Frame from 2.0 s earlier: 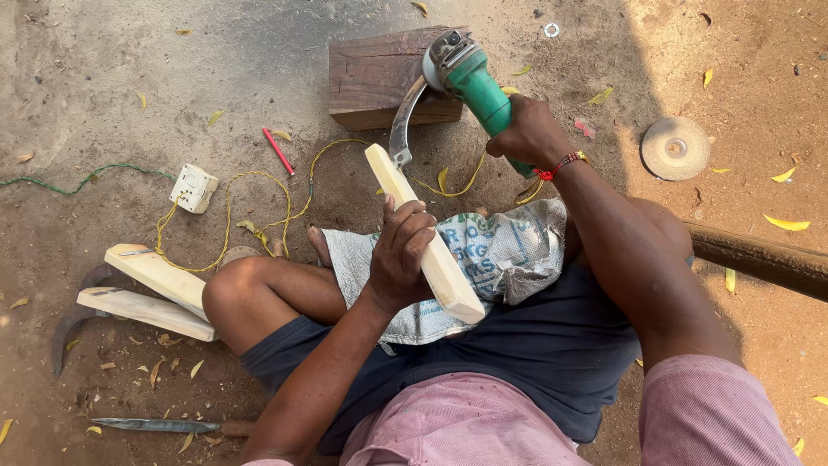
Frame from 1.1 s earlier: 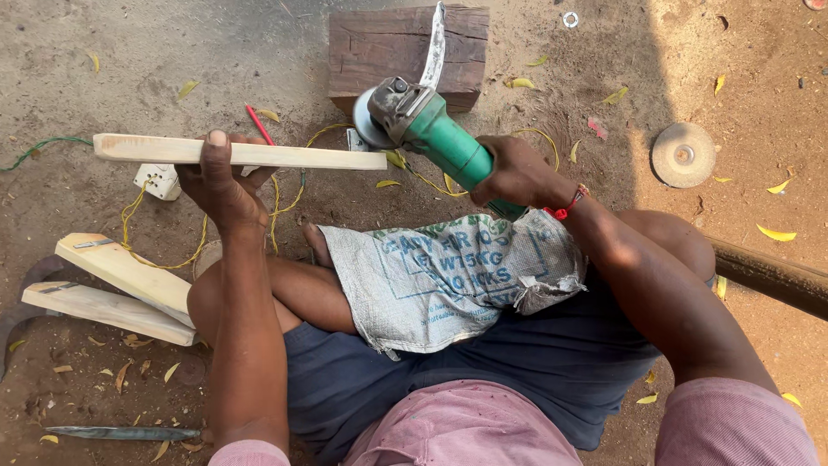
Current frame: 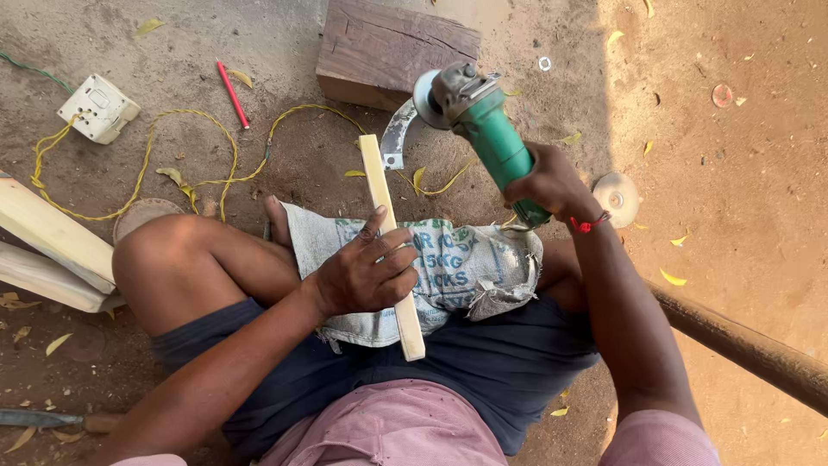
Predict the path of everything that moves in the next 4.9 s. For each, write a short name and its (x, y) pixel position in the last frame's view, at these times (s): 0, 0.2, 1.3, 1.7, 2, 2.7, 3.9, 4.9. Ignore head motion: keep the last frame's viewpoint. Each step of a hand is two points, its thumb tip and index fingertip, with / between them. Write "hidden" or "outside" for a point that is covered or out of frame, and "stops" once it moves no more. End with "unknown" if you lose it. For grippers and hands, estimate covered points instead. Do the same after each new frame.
green angle grinder: (488, 133) (459, 148) (638, 81) (660, 90) (658, 93) (659, 78) hidden hidden
curved-blade cutter with wooden base: (391, 246) (392, 252) (326, 32) outside outside (323, 44) hidden hidden
left hand: (415, 272)/(408, 269) (414, 275)/(410, 273) (399, 74)/(300, 22) outside outside (359, 14)/outside unknown
right hand: (506, 200)/(506, 168) (491, 215)/(488, 179) (576, 142)/(589, 109) (597, 136)/(608, 115) (600, 141)/(614, 119) (601, 133)/(610, 112) (498, 155)/(497, 150) (572, 131)/(568, 125)

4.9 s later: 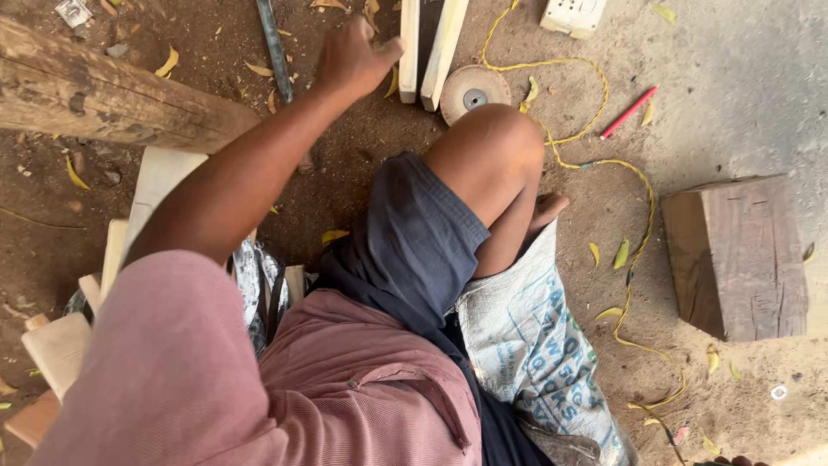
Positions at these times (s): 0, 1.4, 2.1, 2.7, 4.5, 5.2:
green angle grinder: hidden outside outside (748, 352) hidden (782, 342)
curved-blade cutter with wooden base: (409, 45) (516, 7) (646, 288) (640, 299) hidden (631, 290)
left hand: (400, 47)/(365, 33) (532, 16)/outside (642, 318)/(642, 275) (641, 326)/(642, 287) (594, 307)/(566, 291) (624, 310)/(600, 301)
right hand: (755, 436)/(750, 426) (781, 459)/(800, 455) (765, 456)/(797, 460) (697, 385)/(749, 372) (671, 296)/(702, 293) (712, 363)/(761, 365)

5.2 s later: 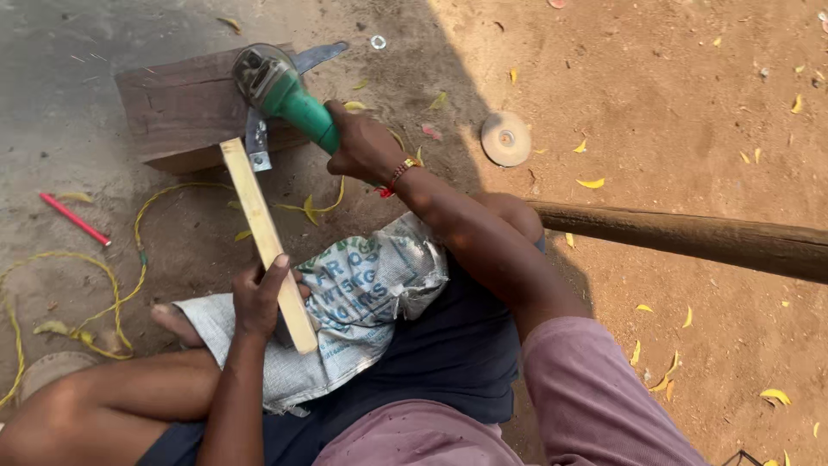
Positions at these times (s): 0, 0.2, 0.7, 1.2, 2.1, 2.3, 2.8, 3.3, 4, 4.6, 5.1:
green angle grinder: (295, 104) (302, 130) (312, 126) (304, 127) (282, 129) (286, 118) (283, 132) (274, 126) (269, 136) (262, 134) (260, 140)
curved-blade cutter with wooden base: (268, 246) (267, 244) (266, 245) (268, 248) (262, 250) (267, 252) (228, 247) stops
left hand: (285, 259)/(290, 263) (281, 256)/(287, 255) (280, 261)/(286, 260) (281, 261)/(288, 258) (278, 261)/(269, 241) (283, 262)/(272, 248) (326, 192)/(324, 195) (305, 114)/(321, 116) (299, 129)/(301, 130) (292, 130)/(292, 132) (291, 134)/(291, 135)
right hand: (333, 161)/(327, 116) (341, 180)/(327, 128) (350, 184)/(339, 129) (349, 188)/(340, 139) (332, 182)/(323, 140) (326, 174)/(323, 130) (326, 182)/(318, 135) (324, 190)/(318, 124) (460, 82)/(468, 74) (548, 34)/outside (538, 33)/outside

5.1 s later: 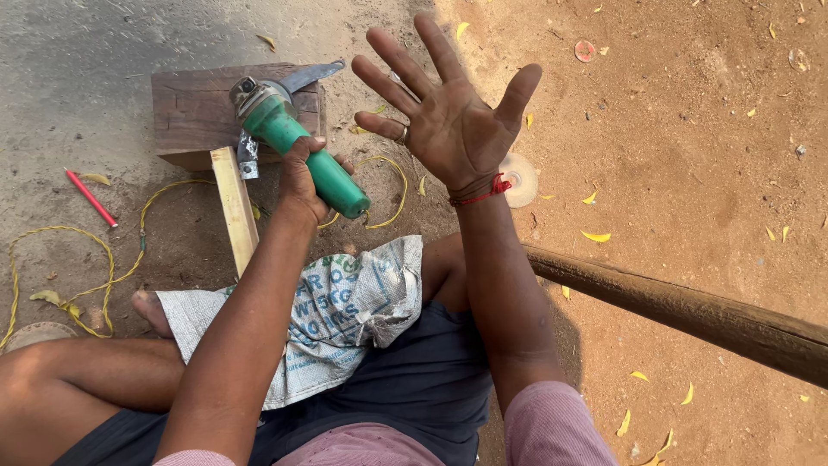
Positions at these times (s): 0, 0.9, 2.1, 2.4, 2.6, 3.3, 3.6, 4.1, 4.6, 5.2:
green angle grinder: (292, 142) (295, 145) (300, 136) (291, 131) (301, 126) (294, 117) (301, 121) (308, 128) (308, 125) (302, 105)
left hand: (320, 141)/(323, 142) (322, 146)/(324, 146) (331, 132)/(344, 137) (319, 130)/(342, 139) (321, 120)/(343, 130) (315, 108)/(339, 114) (331, 117)/(344, 116) (340, 129)/(350, 127) (340, 122)/(352, 121) (323, 103)/(349, 113)
right hand: (547, 72)/(420, 16) (332, 191)/(356, 56) (346, 202)/(341, 123) (330, 192)/(322, 130) (328, 184)/(338, 136) (324, 173)/(333, 124) (333, 182)/(332, 123) (340, 185)/(338, 134) (333, 187)/(338, 136) (329, 168)/(334, 119)

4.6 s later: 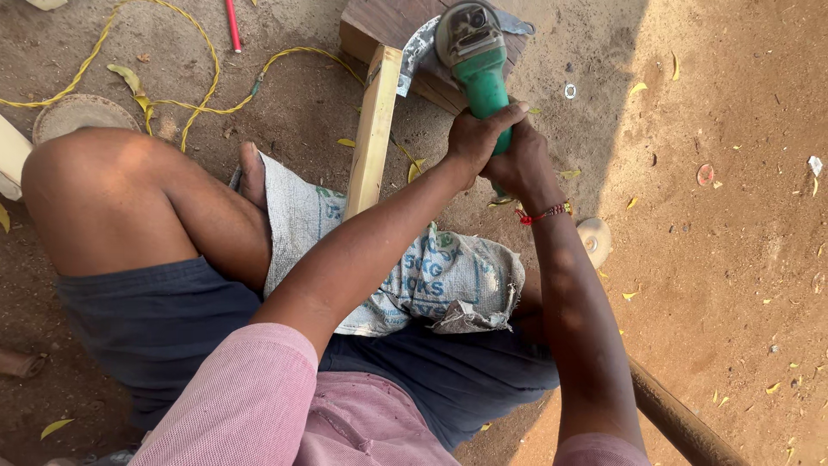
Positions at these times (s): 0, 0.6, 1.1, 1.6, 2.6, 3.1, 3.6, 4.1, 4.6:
green angle grinder: (484, 84) (494, 63) (496, 59) (505, 60) (468, 76) (466, 76) (491, 58) (505, 50) (500, 49)
left hand: (521, 109)/(516, 110) (524, 82)/(519, 101) (530, 71)/(524, 96) (535, 77)/(530, 99) (508, 91)/(510, 90) (504, 86)/(507, 89) (522, 72)/(522, 90) (531, 65)/(525, 86) (528, 65)/(529, 84)
right hand: (466, 157)/(497, 113) (474, 137)/(506, 97) (475, 131)/(503, 98) (483, 137)/(517, 101) (476, 151)/(501, 106) (471, 154)/(497, 100) (471, 134)/(508, 90) (480, 124)/(503, 95) (476, 127)/(511, 89)

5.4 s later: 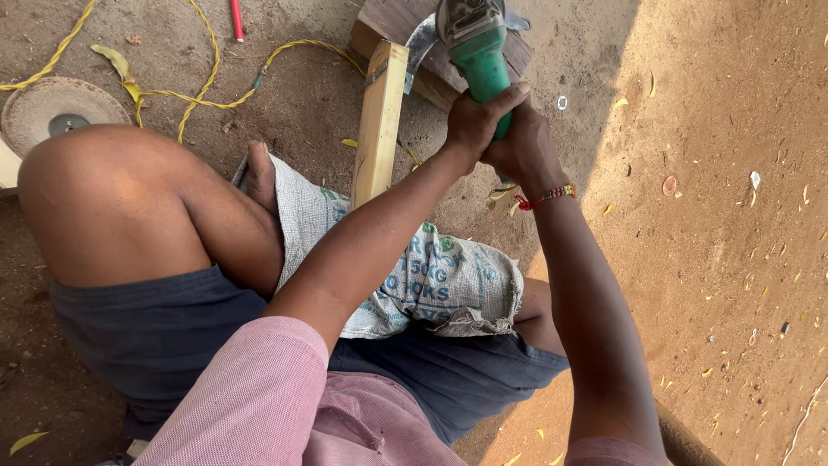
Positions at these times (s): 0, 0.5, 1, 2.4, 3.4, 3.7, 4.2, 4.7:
green angle grinder: (483, 67) (479, 68) (475, 77) (513, 57) (541, 58) (537, 56) (522, 56) (516, 52)
left hand: (520, 90)/(514, 96) (517, 94)/(511, 97) (513, 100)/(506, 103) (540, 80)/(529, 93) (566, 86)/(552, 100) (567, 85)/(548, 99) (555, 82)/(542, 100) (551, 76)/(540, 94)
right hand: (466, 145)/(501, 98) (467, 149)/(499, 102) (466, 156)/(493, 118) (480, 130)/(508, 104) (505, 131)/(526, 112) (507, 132)/(526, 108) (499, 135)/(530, 100) (498, 135)/(527, 97)

